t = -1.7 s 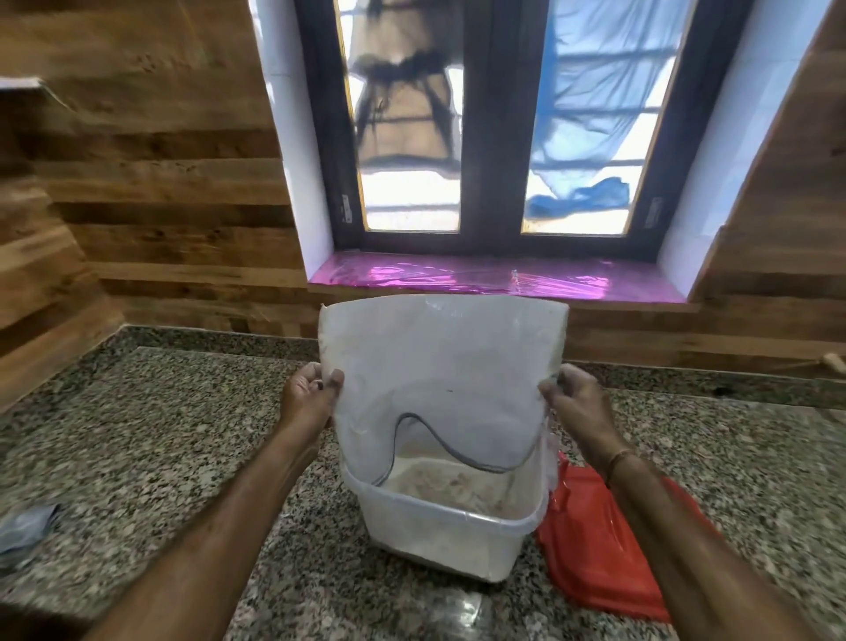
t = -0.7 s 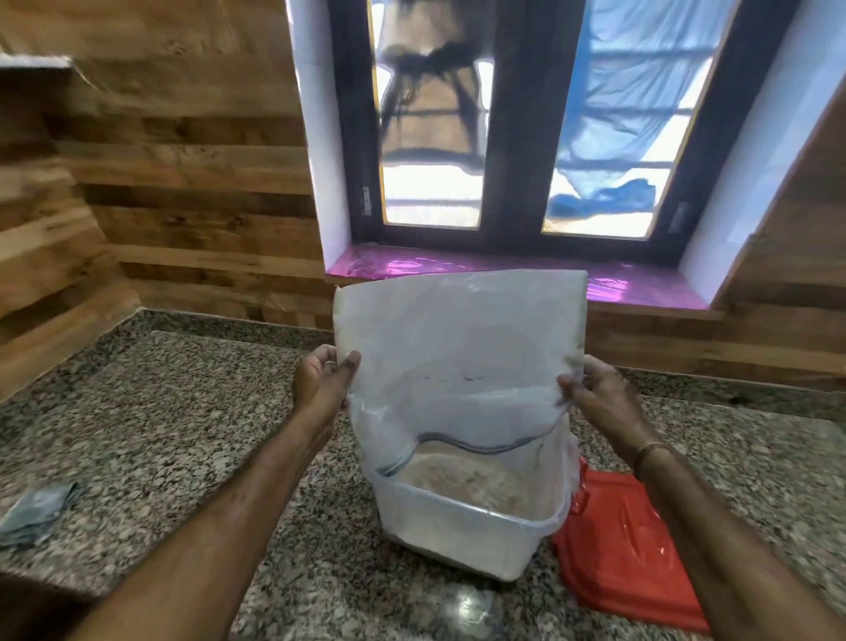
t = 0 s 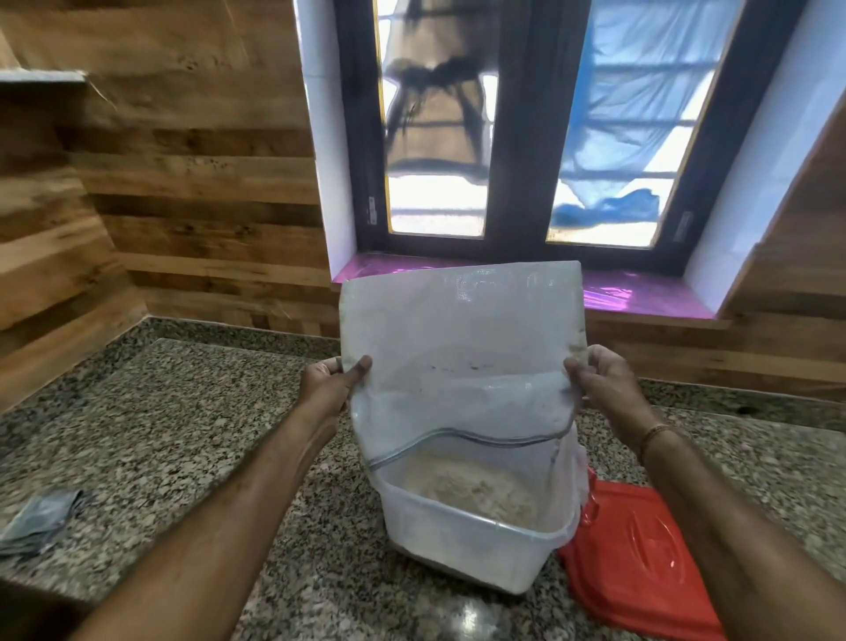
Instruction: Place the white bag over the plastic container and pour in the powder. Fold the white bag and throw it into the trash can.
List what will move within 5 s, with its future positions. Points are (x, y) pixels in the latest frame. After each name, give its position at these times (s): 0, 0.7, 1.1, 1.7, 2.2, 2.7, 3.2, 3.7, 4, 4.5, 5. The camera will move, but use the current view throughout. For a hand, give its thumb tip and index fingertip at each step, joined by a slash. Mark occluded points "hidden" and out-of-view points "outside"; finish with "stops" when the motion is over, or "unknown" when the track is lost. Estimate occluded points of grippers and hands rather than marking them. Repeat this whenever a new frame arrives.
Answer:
white plastic bag: (463, 357) (325, 408) (295, 486) (287, 505) (240, 485) stops
red plastic lid: (648, 555) (648, 555) (648, 555) (648, 555) (648, 555) (648, 555) (636, 550) (645, 535) (728, 457) (522, 414) (473, 439)
left hand: (371, 361)/(366, 365) (204, 413)/(197, 419) (169, 482)/(154, 489) (191, 471)/(158, 465) (341, 383)/(323, 364) (648, 489)/(597, 419) (617, 452)/(567, 400) (617, 448)/(564, 397) (648, 409)/(575, 380) (459, 380)/(423, 366) (412, 406)/(378, 394)
right hand: (566, 362)/(570, 370) (367, 359)/(378, 363) (334, 426)/(341, 424) (317, 446)/(338, 432) (368, 376)/(384, 353) (645, 466)/(668, 457) (683, 555)/(726, 562) (704, 516)/(733, 515) (803, 471)/(800, 463) (593, 397)/(604, 395) (536, 416)/(557, 425)

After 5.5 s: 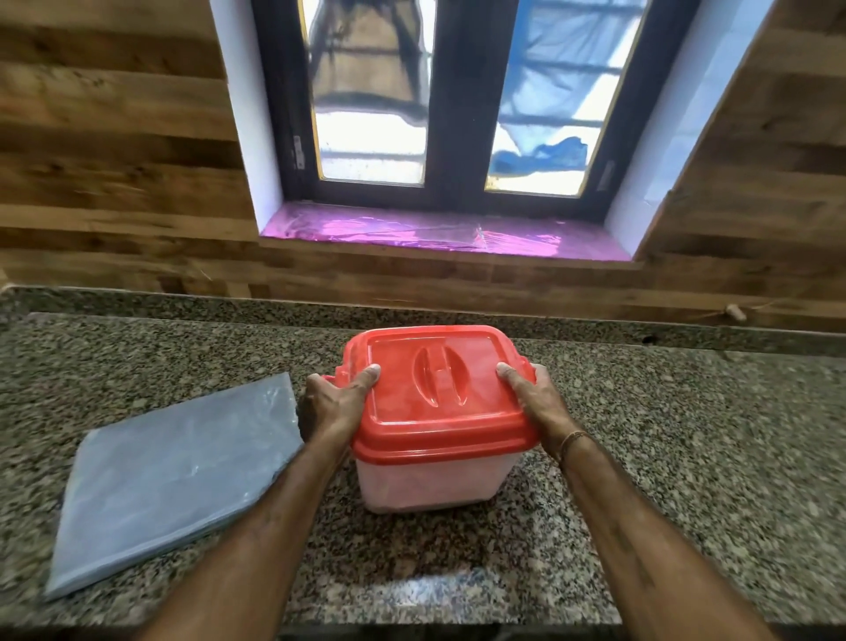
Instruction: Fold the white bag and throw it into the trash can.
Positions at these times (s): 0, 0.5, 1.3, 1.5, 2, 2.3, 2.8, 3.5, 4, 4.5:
white plastic bag: (178, 473) (178, 473) (178, 473) (178, 473) (178, 473) (178, 473) (178, 473) (238, 470) (262, 466) (300, 500)
translucent plastic container: (434, 478) (433, 479) (432, 481) (447, 442) (500, 368) (500, 368) (495, 348) stops
red plastic lid: (440, 387) (440, 388) (436, 389) (447, 357) (501, 304) (502, 304) (514, 289) stops
left hand: (379, 357)/(338, 380) (375, 364)/(333, 374) (379, 365)/(344, 372) (401, 323)/(360, 336) (479, 270)/(444, 286) (476, 268)/(445, 282) (415, 313)/(379, 314) (168, 500)/(122, 478) (170, 476)/(144, 464) (200, 472)/(176, 483)
right hand: (493, 358)/(518, 365) (503, 363)/(532, 371) (503, 364)/(517, 378) (509, 329)/(522, 348) (555, 282)/(564, 299) (560, 278)/(565, 298) (523, 286)/(552, 273) (283, 440)/(301, 455) (265, 466)/(268, 475) (322, 459)/(326, 473)

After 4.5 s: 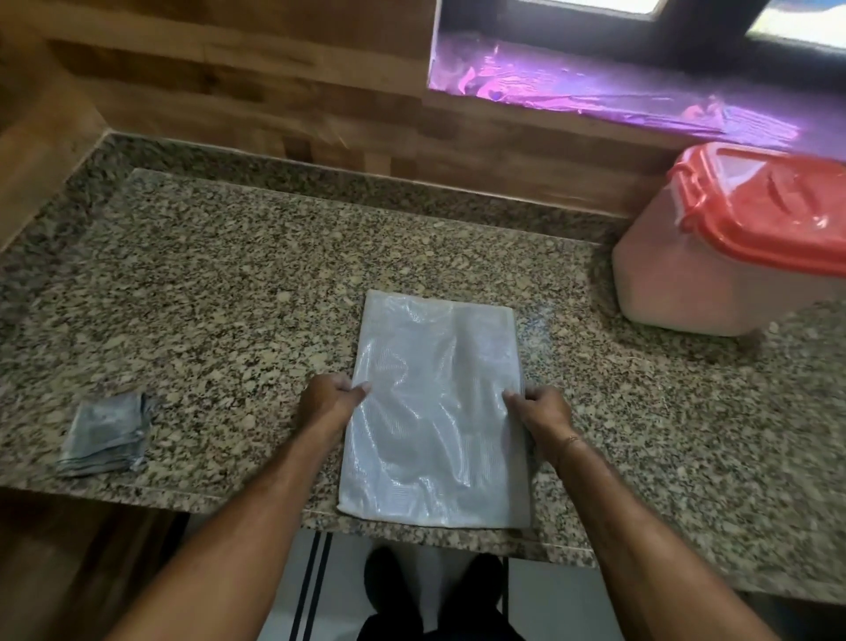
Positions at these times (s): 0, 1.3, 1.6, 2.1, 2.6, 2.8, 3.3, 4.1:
white plastic bag: (436, 407) (488, 425) (490, 437) (480, 406) (343, 493) (212, 606) outside outside
left hand: (371, 387)/(355, 400) (513, 474)/(458, 419) (512, 464)/(469, 455) (509, 432)/(497, 431) (287, 571)/(297, 597) outside outside outside
right hand: (501, 391)/(505, 405) (578, 426)/(576, 427) (565, 444)/(557, 445) (586, 400)/(572, 412) (430, 485)/(424, 509) outside outside outside

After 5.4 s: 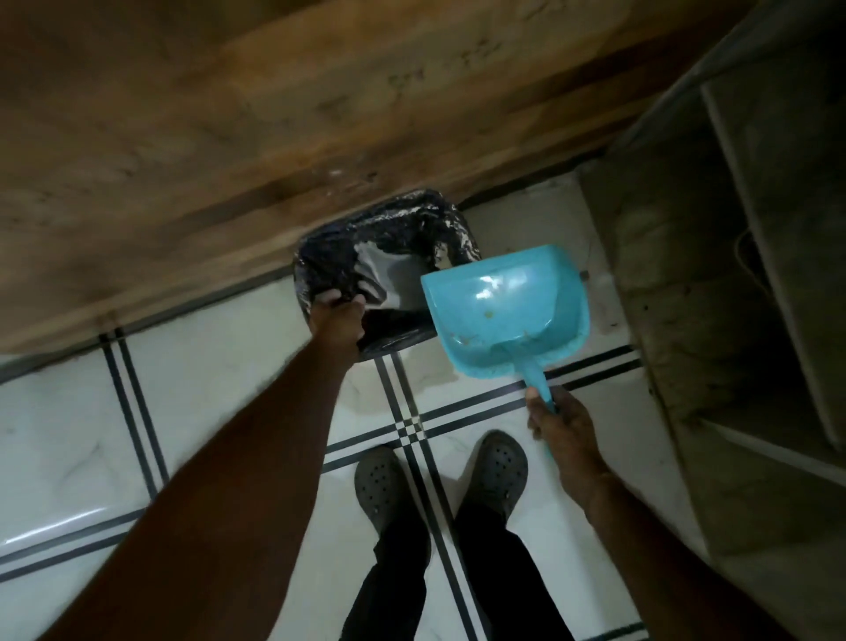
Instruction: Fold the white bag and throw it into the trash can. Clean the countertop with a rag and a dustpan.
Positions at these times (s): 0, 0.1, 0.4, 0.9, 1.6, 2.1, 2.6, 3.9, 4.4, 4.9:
white plastic bag: (393, 275) (388, 282) (408, 293) (408, 293) (408, 293) (408, 293) (408, 293) hidden hidden hidden
blue dustpan: (506, 313) (507, 313) (631, 350) hidden hidden hidden hidden hidden hidden hidden
left hand: (361, 306)/(345, 299) (368, 296)/(349, 289) (442, 316)/(389, 266) unknown
right hand: (527, 395)/(525, 403) (530, 397)/(527, 406) (660, 504)/(649, 516) unknown

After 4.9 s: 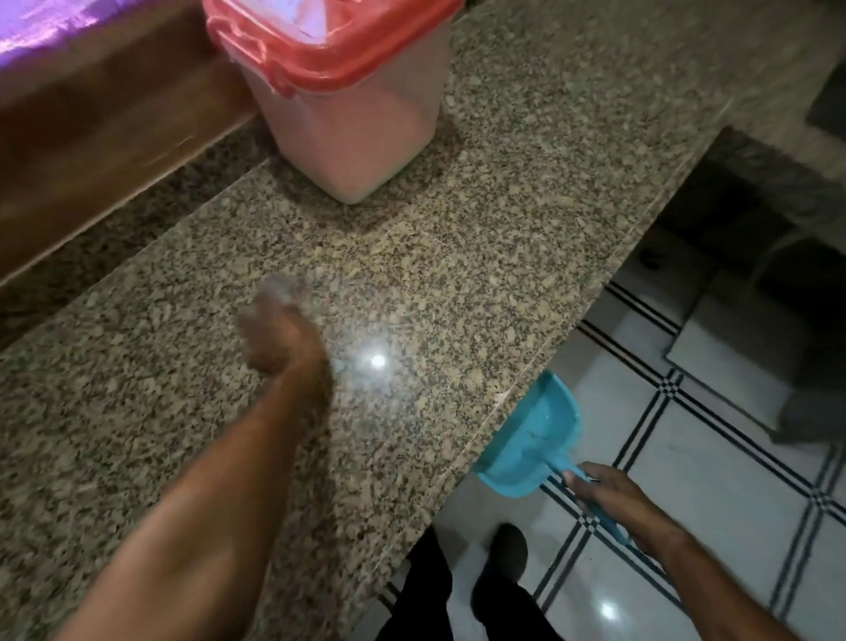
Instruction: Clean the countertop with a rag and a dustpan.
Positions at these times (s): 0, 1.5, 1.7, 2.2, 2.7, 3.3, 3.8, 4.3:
blue dustpan: (533, 436) (626, 353) (623, 342) (632, 317) (631, 309) (638, 308) (628, 346) (598, 392)
small grey rag: (278, 289) (468, 208) (473, 193) (486, 145) (492, 116) (644, 131) (614, 283) (462, 268)
left hand: (281, 305)/(270, 306) (444, 215)/(442, 227) (445, 189)/(448, 211) (465, 160)/(455, 170) (472, 130)/(468, 141) (634, 148)/(621, 164) (573, 299)/(574, 299) (427, 268)/(433, 286)
right hand: (562, 474)/(576, 496) (693, 380)/(700, 406) (688, 370)/(692, 397) (686, 345)/(696, 361) (677, 334)/(678, 348) (687, 339)/(684, 354) (690, 385)/(696, 399) (661, 424)/(669, 443)

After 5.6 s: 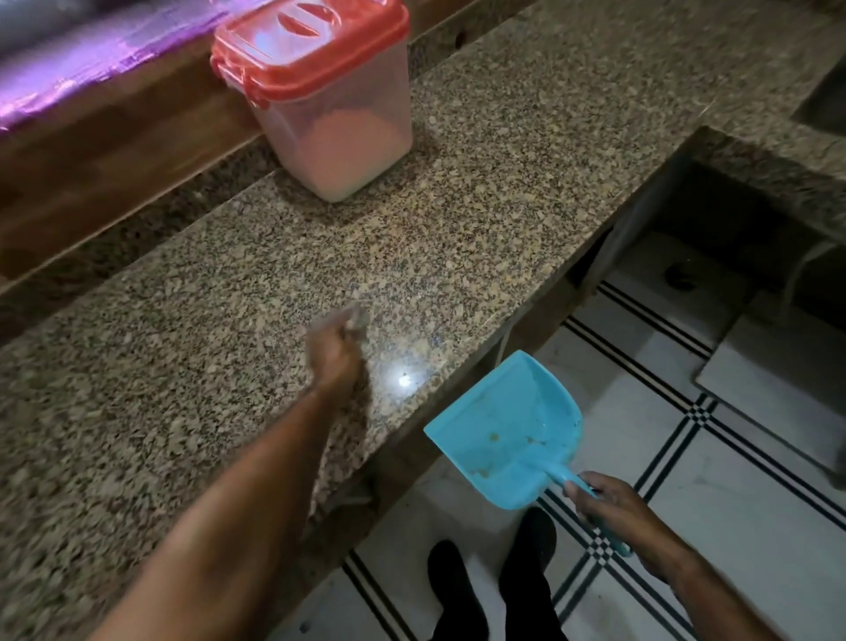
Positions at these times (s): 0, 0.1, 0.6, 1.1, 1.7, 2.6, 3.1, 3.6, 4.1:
blue dustpan: (506, 431) (506, 434) (515, 423) (508, 417) (512, 408) (533, 405) (530, 390) (515, 392) (510, 383)
small grey rag: (354, 320) (405, 316) (410, 278) (371, 345) (359, 353) (455, 306) (492, 309) (492, 313) (487, 320)
left hand: (354, 307)/(368, 324) (407, 302)/(418, 321) (418, 271)/(425, 275) (369, 336)/(383, 343) (367, 343)/(369, 343) (454, 319)/(447, 310) (489, 307)/(490, 302) (491, 313)/(489, 325) (486, 319)/(488, 331)
right hand: (563, 480)/(574, 503) (560, 483)/(568, 507) (569, 474)/(570, 497) (565, 472)/(563, 487) (577, 440)/(584, 460) (597, 424)/(605, 437) (596, 412)/(603, 424) (572, 410)/(588, 419) (554, 400)/(563, 409)

